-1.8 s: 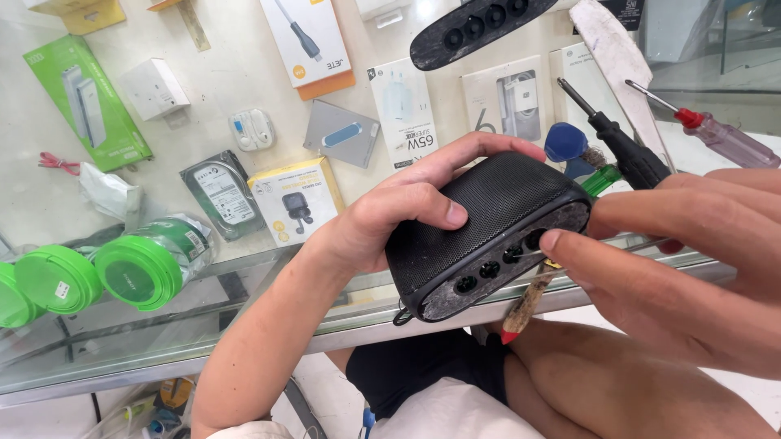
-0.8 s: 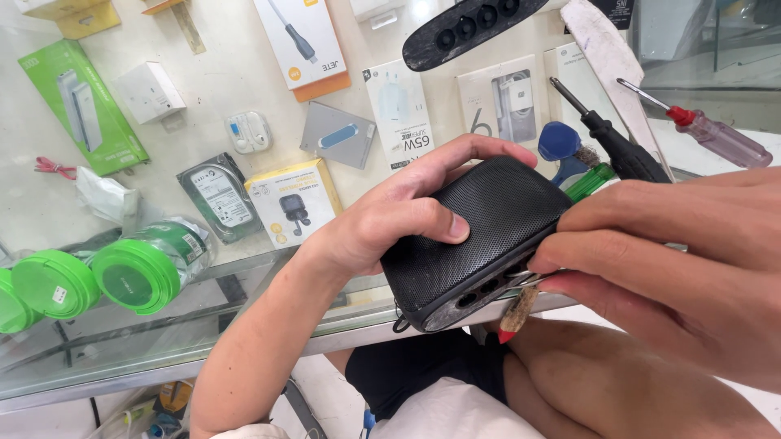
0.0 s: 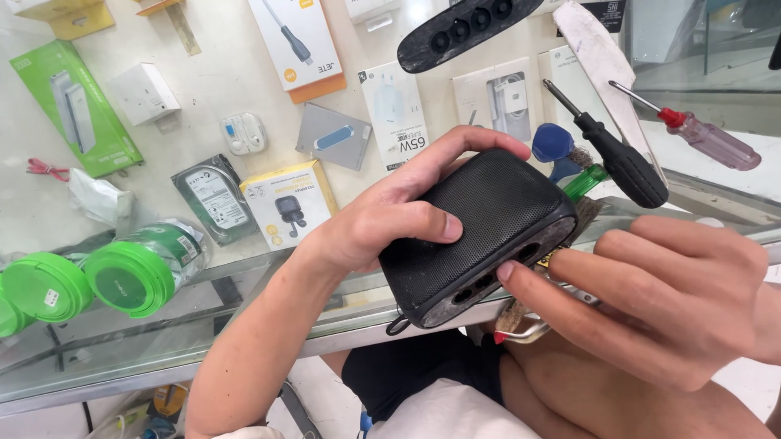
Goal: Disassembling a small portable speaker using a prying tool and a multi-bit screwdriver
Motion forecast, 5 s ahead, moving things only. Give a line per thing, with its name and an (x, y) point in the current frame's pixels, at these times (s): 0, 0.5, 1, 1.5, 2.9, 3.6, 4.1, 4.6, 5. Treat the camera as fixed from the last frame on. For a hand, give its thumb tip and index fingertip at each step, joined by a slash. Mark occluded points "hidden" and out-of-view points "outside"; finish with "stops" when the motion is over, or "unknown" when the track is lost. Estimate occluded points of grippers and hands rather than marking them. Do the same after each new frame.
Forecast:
black portable speaker: (478, 237) (479, 230) (474, 226) (470, 229) (520, 205) (534, 226) (513, 227) (515, 226) (512, 217)
metal tweezers: (567, 305) (531, 311) (531, 300) (546, 245) (637, 211) (646, 230) (612, 231) (630, 221) (656, 227)
left hand: (453, 230)/(522, 153) (444, 219)/(518, 142) (443, 216)/(512, 141) (448, 177)/(525, 134) (507, 259)/(482, 157) (505, 283)/(491, 193) (534, 282)/(476, 187) (484, 260)/(442, 177) (459, 237)/(423, 176)
right hand: (549, 301)/(513, 282) (548, 272)/(513, 256) (544, 260)/(504, 251) (543, 262)/(507, 190) (545, 250)/(578, 146) (578, 270)/(581, 165) (535, 269)/(543, 168) (536, 295)/(572, 166) (629, 259)/(610, 168)

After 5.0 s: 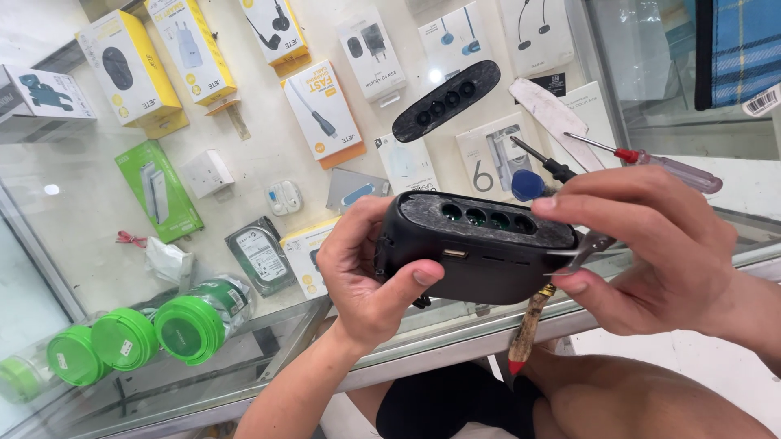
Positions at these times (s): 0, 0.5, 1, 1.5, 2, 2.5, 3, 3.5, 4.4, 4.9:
black portable speaker: (478, 246) (477, 245) (472, 239) (470, 235) (466, 234) (465, 226) (463, 197) (433, 233) (454, 209) (467, 170)
metal tweezers: (591, 246) (591, 246) (587, 256) (574, 250) (574, 246) (566, 249) (596, 246) (575, 275) (558, 268) (549, 263)
left hand: (432, 263)/(411, 221) (427, 262)/(410, 216) (417, 260)/(403, 218) (424, 259)/(400, 215) (427, 256)/(401, 214) (419, 241)/(401, 206) (397, 193)/(428, 186) (376, 195)/(422, 220) (393, 196)/(438, 212) (417, 210)/(435, 195)
right hand: (572, 273)/(551, 203) (589, 252)/(583, 218) (595, 252)/(588, 233) (589, 234)/(586, 229) (593, 236)/(588, 218) (589, 230)/(580, 226) (607, 246)/(598, 221) (586, 259)/(585, 247) (572, 260)/(561, 240) (565, 247)/(554, 233)

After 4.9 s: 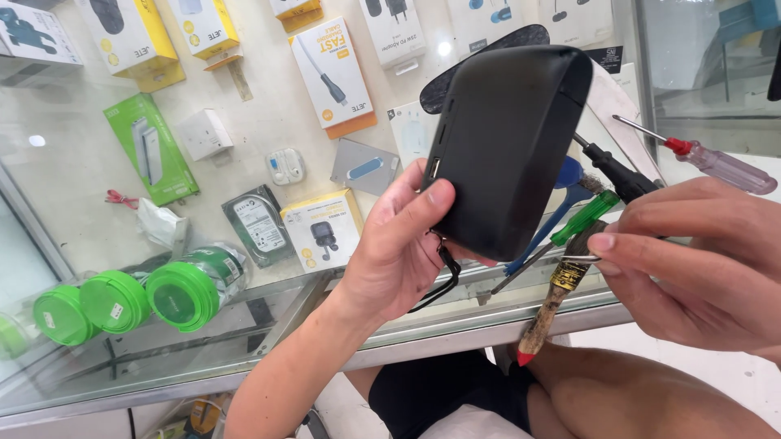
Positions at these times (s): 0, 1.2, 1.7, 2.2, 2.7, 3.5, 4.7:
black portable speaker: (506, 149) (516, 189) (504, 188) (494, 200) (485, 195) (502, 227) (471, 247)
metal tweezers: (592, 259) (605, 256) (590, 253) (574, 270) (577, 267) (587, 283) (558, 281)
left hand: (448, 189)/(464, 174) (484, 231)/(474, 197) (495, 223)/(494, 200) (507, 234)/(514, 208) (462, 227)/(487, 227) (509, 284)/(505, 233) (533, 313)/(415, 230)
right hand: (610, 242)/(604, 226) (611, 246)/(603, 241) (597, 247)/(589, 249) (574, 259)/(572, 258) (582, 263)/(572, 251) (598, 280)/(591, 263) (538, 297)/(546, 264)

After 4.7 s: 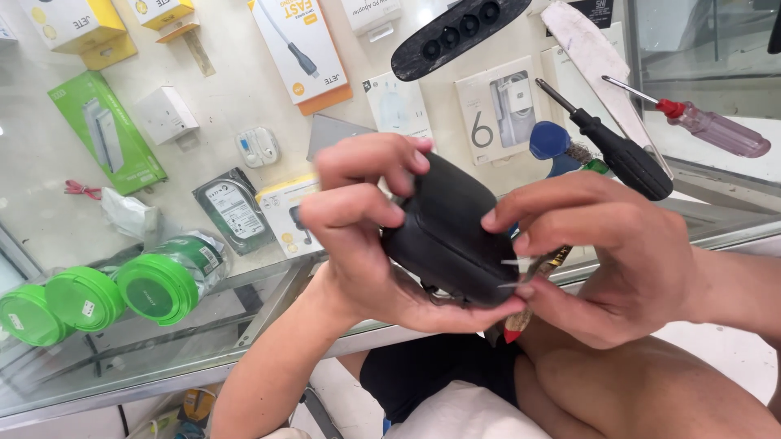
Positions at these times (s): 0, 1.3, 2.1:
black portable speaker: (449, 229) (503, 233) (501, 235)
metal tweezers: (544, 261) (569, 234) (578, 248)
left hand: (518, 300)/(381, 214) (528, 299)/(509, 192) (533, 297)/(506, 204)
right hand: (523, 279)/(531, 243) (514, 309)/(522, 179) (531, 300)/(538, 181)

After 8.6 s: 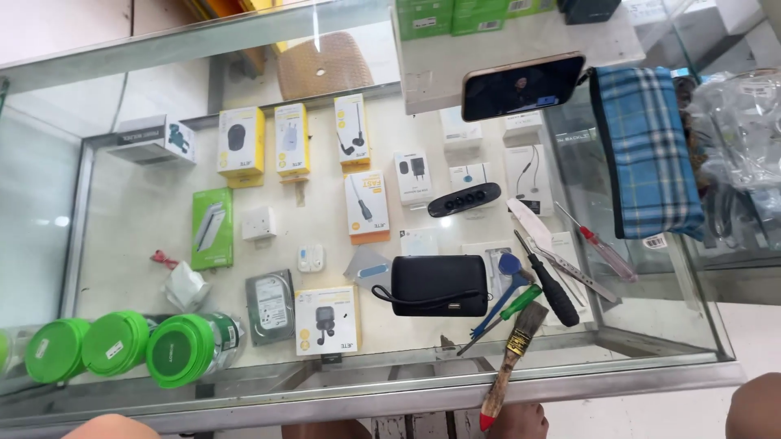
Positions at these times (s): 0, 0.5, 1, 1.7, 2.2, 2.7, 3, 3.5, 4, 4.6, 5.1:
black portable speaker: (439, 285) (439, 285) (439, 285) (395, 265) (403, 269) (405, 274) (388, 268) (393, 272) (411, 299) (423, 307) (424, 311)
metal tweezers: (581, 277) (581, 277) (581, 277) (581, 277) (581, 277) (581, 277) (581, 277) (564, 274) (504, 301) (466, 322) (470, 331)

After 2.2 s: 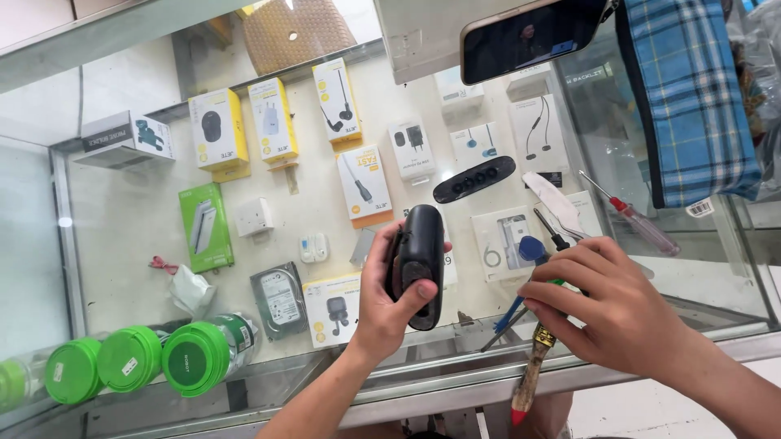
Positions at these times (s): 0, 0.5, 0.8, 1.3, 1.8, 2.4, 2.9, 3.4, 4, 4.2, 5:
black portable speaker: (417, 266) (420, 271) (401, 264) (406, 268) (430, 297) (445, 307) (447, 311) (445, 315) (440, 330) (440, 332) (452, 322)
metal tweezers: (578, 237) (578, 237) (578, 237) (595, 247) (532, 288) (493, 317) (498, 325) (498, 328) (481, 384) (479, 391) (495, 360)
left hand: (430, 286)/(418, 225) (433, 289)/(419, 228) (395, 265)/(413, 217) (405, 277)/(420, 225) (419, 293)/(415, 252) (413, 270)/(437, 238) (418, 269)/(443, 241) (418, 268)/(449, 246) (418, 310)/(456, 266) (420, 318)/(455, 269) (437, 299)/(452, 258)
right hand: (527, 303)/(524, 293) (547, 289)/(544, 281) (601, 251)/(581, 248) (585, 249)/(589, 231) (543, 300)/(517, 272) (484, 307)/(474, 292) (482, 309)/(482, 298) (482, 312)/(482, 303) (483, 366)/(482, 343) (488, 391)/(483, 353) (491, 350)/(494, 332)

